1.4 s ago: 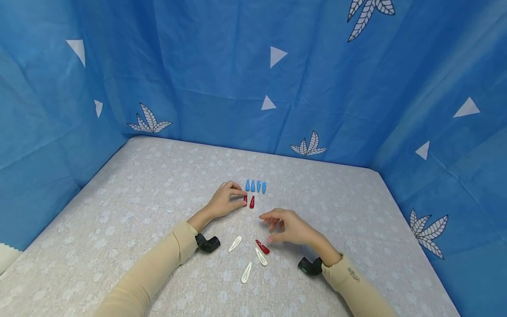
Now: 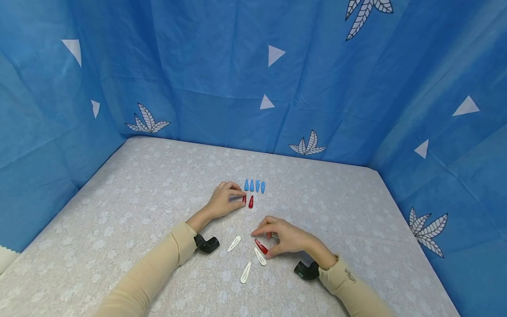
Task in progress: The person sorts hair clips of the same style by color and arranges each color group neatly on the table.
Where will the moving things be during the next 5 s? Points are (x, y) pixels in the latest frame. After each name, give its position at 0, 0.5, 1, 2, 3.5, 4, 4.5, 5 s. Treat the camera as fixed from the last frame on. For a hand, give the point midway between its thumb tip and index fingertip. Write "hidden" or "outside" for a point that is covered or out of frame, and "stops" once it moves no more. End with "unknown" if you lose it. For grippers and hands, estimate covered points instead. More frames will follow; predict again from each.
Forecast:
red hair clip: (261, 247) (262, 247) (262, 246) (259, 212) (257, 201) stops
right hand: (257, 249) (257, 251) (256, 250) (256, 215) (254, 202) (255, 202) stops

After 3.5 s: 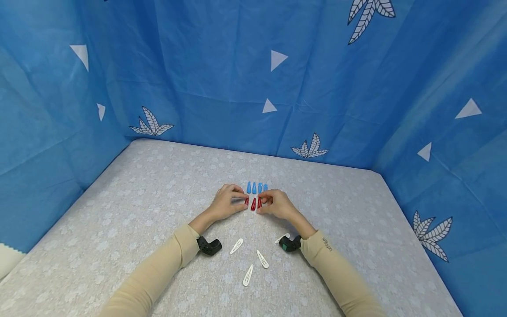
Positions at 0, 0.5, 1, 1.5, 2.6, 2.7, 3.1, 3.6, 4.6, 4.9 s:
left hand: (247, 203) (247, 203) (247, 203) (247, 203) (240, 214) (240, 219) (240, 237) (239, 245) (238, 251) (239, 251)
right hand: (257, 205) (257, 205) (258, 205) (261, 206) (290, 233) (290, 237) (288, 241) (283, 241) (279, 243) (279, 243)

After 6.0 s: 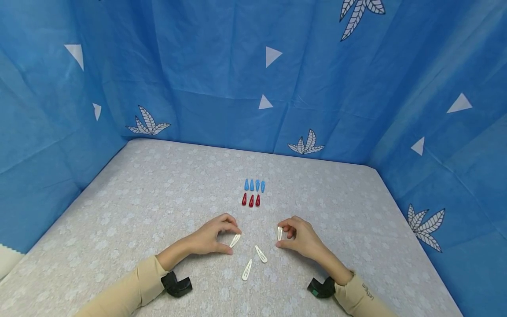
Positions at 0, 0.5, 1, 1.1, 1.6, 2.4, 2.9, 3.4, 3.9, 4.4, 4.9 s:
white hair clip: (235, 240) (232, 231) (236, 214) stops
white hair clip: (280, 233) (278, 229) (260, 216) (257, 215) (250, 214) stops
left hand: (237, 246) (233, 236) (237, 218) (239, 216) stops
right hand: (277, 238) (276, 233) (257, 219) (254, 218) (247, 217) (245, 219) (245, 219) (245, 219) (245, 220) (251, 222) (257, 243)

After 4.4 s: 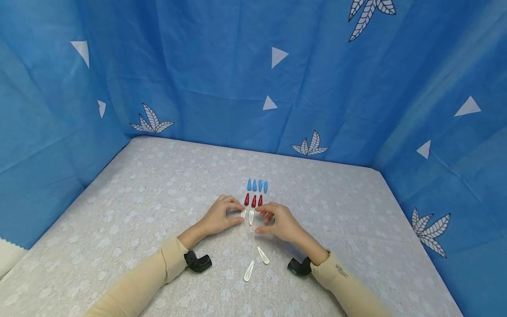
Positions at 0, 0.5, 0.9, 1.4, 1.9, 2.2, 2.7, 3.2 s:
right hand: (254, 223) (260, 245) (260, 253) (259, 256) stops

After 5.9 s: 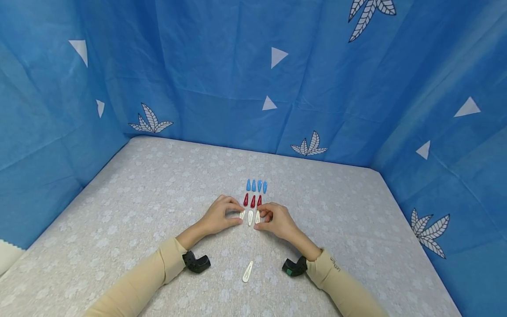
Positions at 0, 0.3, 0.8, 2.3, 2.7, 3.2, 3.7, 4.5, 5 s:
right hand: (255, 220) (255, 221) (255, 223) (245, 276) (245, 276) (244, 276) (244, 275) stops

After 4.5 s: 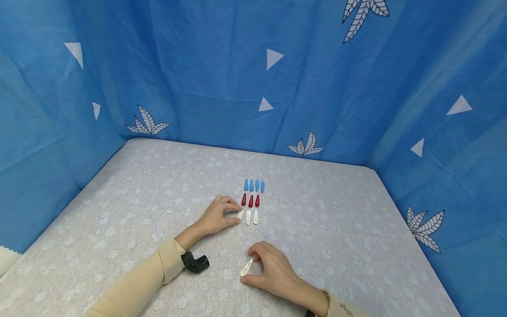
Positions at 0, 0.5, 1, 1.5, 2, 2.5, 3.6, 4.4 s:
white hair clip: (246, 268) (246, 267) (246, 266) (247, 266) (252, 259) (263, 225) (264, 217) hidden
right hand: (243, 272) (243, 270) (243, 271) (243, 271) (249, 263) (261, 229) (262, 219) unknown

